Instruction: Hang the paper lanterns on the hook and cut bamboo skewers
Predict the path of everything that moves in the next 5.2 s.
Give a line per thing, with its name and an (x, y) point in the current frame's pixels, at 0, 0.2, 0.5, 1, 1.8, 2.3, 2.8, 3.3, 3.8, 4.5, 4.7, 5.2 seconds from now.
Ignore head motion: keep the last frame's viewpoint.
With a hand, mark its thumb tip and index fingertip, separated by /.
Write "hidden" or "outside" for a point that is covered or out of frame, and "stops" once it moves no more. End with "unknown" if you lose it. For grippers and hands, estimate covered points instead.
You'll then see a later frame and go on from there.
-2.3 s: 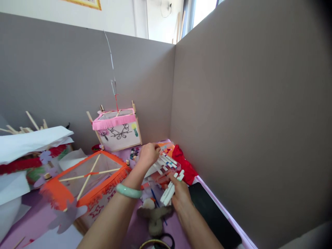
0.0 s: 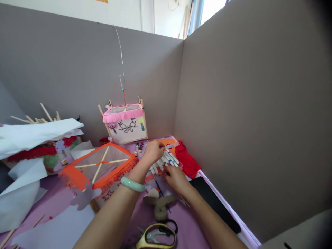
left hand: (164, 148)/(166, 148) (165, 150)/(167, 150) (166, 158)/(168, 158) (167, 174)/(169, 175) (156, 181)/(154, 177) (152, 181)/(149, 178) (151, 174)/(149, 175) (156, 174)/(159, 178) (152, 170)/(155, 170) (152, 159)/(155, 157) (152, 161)/(155, 159) (154, 184)/(154, 185)
right hand: (164, 177)/(162, 178) (169, 188)/(168, 187) (180, 194)/(180, 189) (180, 197)/(179, 192) (169, 176)/(169, 177) (168, 174)/(163, 167) (165, 174)/(164, 169) (166, 166)/(165, 164) (171, 171)/(169, 172) (160, 171)/(162, 170) (161, 172)/(162, 172) (171, 178)/(172, 182)

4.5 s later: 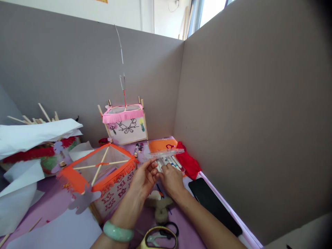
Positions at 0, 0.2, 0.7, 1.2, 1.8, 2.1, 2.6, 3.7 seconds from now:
clear plastic marker case: (165, 161) (165, 161) (163, 165) (163, 165) (163, 165) (165, 166) (162, 167) (167, 154)
left hand: (153, 161)/(156, 158) (153, 163)/(156, 161) (155, 186)/(154, 187) (151, 179)/(151, 184) (153, 175)/(153, 185) (154, 177)/(157, 185) (154, 178)/(158, 182) (174, 192)/(177, 194)
right hand: (161, 173)/(162, 171) (162, 174)/(163, 174) (172, 180)/(173, 184) (172, 180)/(171, 183) (173, 169)/(169, 179) (172, 170)/(170, 175) (168, 173)/(166, 176) (171, 160)/(173, 161)

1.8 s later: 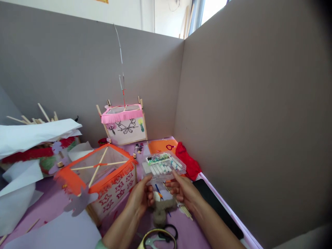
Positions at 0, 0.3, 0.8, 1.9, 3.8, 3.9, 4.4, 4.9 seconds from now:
lavender paper sheet with cut edge: (60, 233) (60, 233) (60, 233) (60, 233) outside (227, 223) (173, 148) (159, 159)
clear plastic marker case: (162, 166) (164, 167) (161, 168) (166, 155) hidden (162, 247) (164, 221) (160, 218)
left hand: (152, 176)/(151, 187) (152, 178)/(155, 187) (153, 180)/(157, 183) (172, 194)/(176, 196) (147, 234)/(160, 208) (133, 230)/(143, 209) (133, 221)/(142, 210) (130, 220)/(135, 209)
right hand: (172, 170)/(168, 180) (171, 172)/(169, 176) (167, 174)/(165, 177) (170, 161)/(172, 162) (226, 228)/(219, 233) (239, 205)/(233, 211) (179, 155)/(179, 156) (186, 166)/(186, 161)

